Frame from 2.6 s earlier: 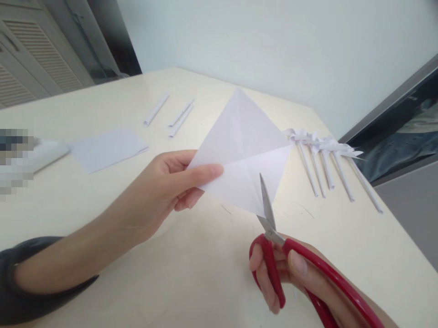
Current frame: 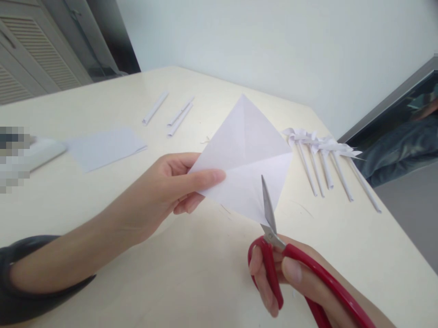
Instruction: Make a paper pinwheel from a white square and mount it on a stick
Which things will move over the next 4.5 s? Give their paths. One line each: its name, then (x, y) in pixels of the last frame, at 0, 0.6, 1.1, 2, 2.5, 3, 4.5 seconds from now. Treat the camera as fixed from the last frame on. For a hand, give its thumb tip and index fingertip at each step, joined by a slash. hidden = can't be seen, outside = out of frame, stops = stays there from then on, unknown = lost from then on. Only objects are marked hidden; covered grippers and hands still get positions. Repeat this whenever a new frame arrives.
creased white paper square: (246, 164) (245, 164) (247, 166) (250, 169) stops
left hand: (222, 177)/(194, 199) (222, 176)/(195, 198) (224, 178)/(198, 202) (225, 182)/(197, 205) (226, 180)/(196, 204) (225, 183)/(197, 205) (230, 183)/(204, 205)
right hand: (276, 246)/(270, 286) (275, 246)/(263, 288) (280, 247)/(263, 284) (276, 242)/(252, 280) (273, 242)/(256, 280) (275, 246)/(253, 276) (275, 242)/(261, 277)

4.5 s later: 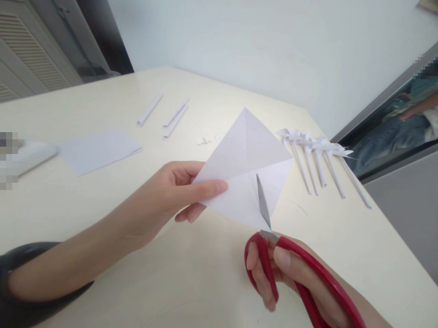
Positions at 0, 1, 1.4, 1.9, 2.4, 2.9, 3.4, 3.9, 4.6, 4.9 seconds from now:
creased white paper square: (246, 172) (248, 175) (249, 177) (249, 177) (250, 176) (249, 177) (250, 178) (252, 179) stops
left hand: (227, 184)/(202, 206) (228, 189)/(203, 209) (227, 190)/(201, 210) (227, 191)/(201, 211) (226, 190)/(200, 210) (227, 193)/(200, 212) (228, 194)/(201, 211) (228, 196)/(201, 214) (229, 197)/(208, 215) (228, 198)/(207, 216)
right hand: (271, 240)/(259, 274) (292, 239)/(263, 277) (275, 243)/(261, 278) (291, 242)/(264, 279) (277, 243)/(273, 294) (272, 241)/(256, 277) (276, 243)/(262, 288) (273, 242)/(257, 283) (276, 249)/(264, 282) (275, 244)/(263, 280)

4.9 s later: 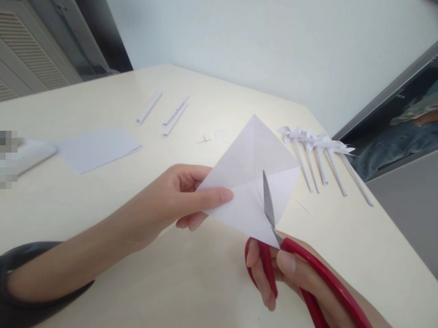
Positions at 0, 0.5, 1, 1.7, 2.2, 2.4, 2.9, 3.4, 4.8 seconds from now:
creased white paper square: (254, 179) (254, 179) (257, 182) (257, 183) (258, 183) (258, 183) (258, 187) (259, 189) (258, 193)
left hand: (229, 196)/(208, 215) (228, 196)/(205, 215) (230, 199)/(210, 217) (233, 200)/(213, 218) (237, 199)/(215, 218) (236, 199)/(212, 219) (237, 200)/(214, 220) (240, 203)/(215, 222) (240, 209)/(220, 227)
right hand: (277, 242)/(264, 278) (277, 249)/(274, 295) (277, 247)/(252, 276) (274, 244)/(255, 276) (267, 247)/(274, 292) (272, 246)/(260, 279) (272, 247)/(251, 268) (272, 249)/(250, 267) (267, 247)/(259, 278)

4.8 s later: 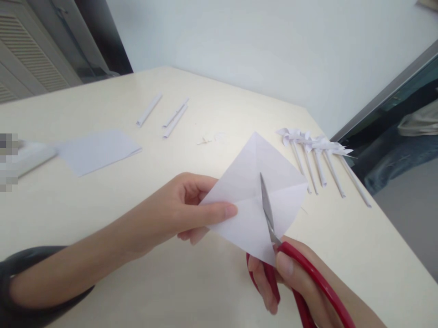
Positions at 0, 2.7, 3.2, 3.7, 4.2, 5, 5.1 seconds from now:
creased white paper square: (257, 195) (247, 230) (255, 211) (261, 204) (263, 202) (251, 180) (243, 168)
red-handled scissors: (280, 251) (314, 228) (328, 220) (340, 211) (347, 216) (338, 213) (326, 213)
right hand: (267, 249)/(259, 279) (275, 233)/(284, 236) (288, 227)/(291, 218) (292, 213)/(295, 211) (296, 215)/(298, 207) (307, 216)/(302, 221) (311, 214)/(295, 222)

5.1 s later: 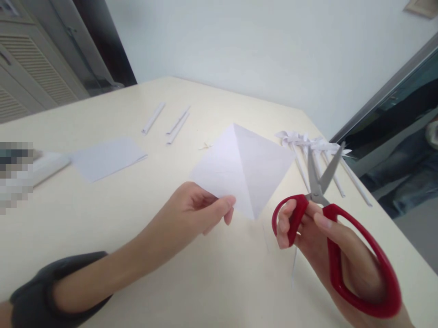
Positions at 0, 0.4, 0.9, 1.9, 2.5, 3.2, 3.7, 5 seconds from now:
creased white paper square: (243, 170) (223, 151) (233, 163) (234, 162) (235, 161) (235, 167) (242, 161) (245, 165)
red-handled scissors: (320, 209) (286, 228) (269, 244) (273, 245) (272, 246) (272, 247) stops
left hand: (234, 199)/(222, 230) (216, 180)/(195, 214) (229, 195)/(212, 228) (230, 197)/(217, 230) (230, 197)/(215, 231) (232, 200)/(218, 234) (232, 199)/(219, 233) (233, 205)/(219, 233)
right hand: (307, 210)/(292, 218) (295, 230)/(268, 245) (268, 255)/(255, 271) (268, 247)/(259, 286) (270, 250)/(262, 291) (268, 254)/(263, 284) (265, 254)/(266, 289) (266, 256)/(258, 283)

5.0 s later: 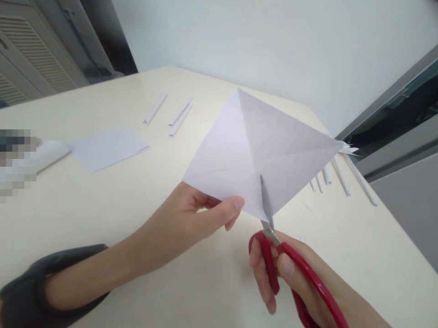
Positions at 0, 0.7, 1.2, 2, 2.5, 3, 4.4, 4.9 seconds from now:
creased white paper square: (253, 159) (252, 162) (251, 164) (254, 170) (255, 170) (257, 170) (259, 173) (251, 180)
red-handled scissors: (276, 246) (274, 248) (271, 250) (274, 250) (275, 250) (273, 251) (273, 250) (272, 256)
left hand: (239, 201)/(223, 229) (241, 201)/(225, 234) (242, 200)/(225, 232) (244, 208)/(225, 236) (243, 210)/(223, 236) (243, 209)/(224, 236) (246, 212)/(228, 238) (243, 208)/(228, 239)
right hand: (272, 254)/(262, 280) (271, 252)/(266, 285) (269, 263)/(253, 276) (281, 273)/(251, 275) (271, 254)/(255, 275) (269, 253)/(263, 295) (266, 254)/(262, 283) (260, 256)/(259, 282)

